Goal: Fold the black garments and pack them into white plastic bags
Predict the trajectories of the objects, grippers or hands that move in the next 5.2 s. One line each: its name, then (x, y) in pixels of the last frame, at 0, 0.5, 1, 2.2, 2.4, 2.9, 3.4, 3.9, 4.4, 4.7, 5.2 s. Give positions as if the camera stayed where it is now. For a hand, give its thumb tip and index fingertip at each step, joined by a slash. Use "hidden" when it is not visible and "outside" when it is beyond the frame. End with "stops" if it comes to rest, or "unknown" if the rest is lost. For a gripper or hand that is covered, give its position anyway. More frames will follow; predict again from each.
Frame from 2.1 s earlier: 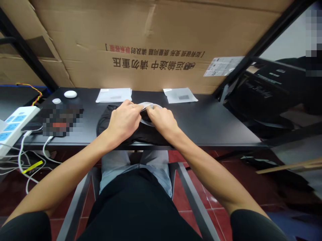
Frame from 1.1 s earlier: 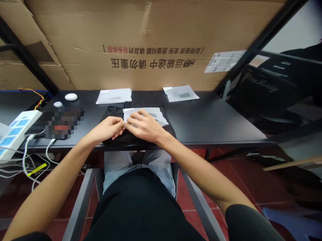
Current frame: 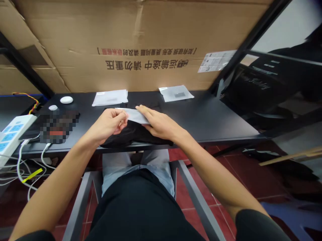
white plastic bag with black garment inside: (133, 116) (170, 80) (175, 89) stops
black garment: (133, 131) (133, 131) (133, 131) (140, 126) (139, 126) (138, 126) (134, 120) (134, 117) (143, 119) (138, 119) (139, 114)
left hand: (129, 115)/(123, 122) (133, 127)/(132, 117) (129, 118)/(127, 111) (118, 128)/(119, 121) (111, 144)/(115, 133) (105, 121)/(104, 120) (102, 122)/(105, 116) (98, 115)/(103, 114) (138, 115)/(147, 112) (129, 128)/(125, 119) (135, 114)/(134, 113)
right hand: (147, 123)/(136, 108) (182, 84)/(171, 78) (170, 94)/(169, 92) (161, 128)/(157, 125) (165, 143)/(160, 134) (169, 117)/(169, 120) (159, 109)/(160, 106) (124, 131)/(119, 124) (157, 111)/(150, 107) (151, 124)/(142, 124) (149, 126)/(141, 125)

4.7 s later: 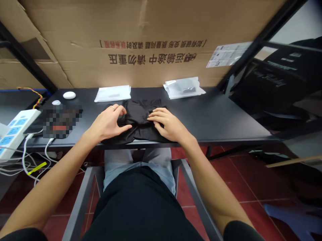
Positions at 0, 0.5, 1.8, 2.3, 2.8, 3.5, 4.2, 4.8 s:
black garment: (140, 116) (143, 111) (157, 114) (149, 115) (152, 105) (176, 98) (142, 124) (144, 114)
white plastic bag: (113, 94) (113, 94) (113, 94) (113, 94) (114, 93) (140, 107) (142, 106) (143, 104)
left hand: (131, 125)/(127, 116) (137, 111)/(137, 110) unknown
right hand: (154, 122)/(145, 122) (151, 123)/(143, 123) (168, 120)/(159, 111) (157, 121)/(148, 107) (157, 110)/(151, 98) (170, 99)/(172, 95) (145, 122)/(134, 119) (152, 110)/(145, 107)

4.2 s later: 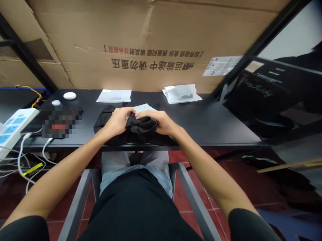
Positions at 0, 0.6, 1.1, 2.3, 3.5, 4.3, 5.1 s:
black garment: (142, 126) (144, 117) (141, 120) hidden hidden hidden hidden
white plastic bag: (143, 109) (144, 107) (143, 113) (143, 114) (181, 88) (186, 91) (186, 91)
black garment: (132, 134) (132, 134) (132, 134) (132, 134) (132, 134) (132, 134) (137, 123)
left hand: (133, 119)/(138, 118) (134, 116)/(136, 115) (134, 119)/(128, 119) (124, 118)/(117, 120) (135, 128)/(136, 120) (126, 104)/(124, 100) (121, 107)/(124, 105)
right hand: (146, 124)/(136, 121) (152, 113)/(145, 110) (149, 122)/(143, 120) (166, 117)/(165, 121) (187, 93)/(179, 83) (163, 97)/(160, 94) (162, 105)/(158, 104)

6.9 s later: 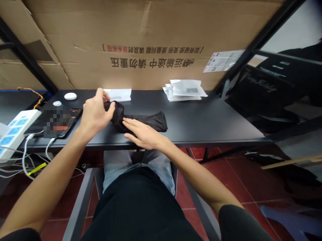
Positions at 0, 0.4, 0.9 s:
left hand: (116, 106)/(112, 100) (134, 113)/(127, 114) (133, 115)/(124, 118)
right hand: (127, 132)/(123, 123) (156, 123)/(145, 117) (142, 135)/(132, 128)

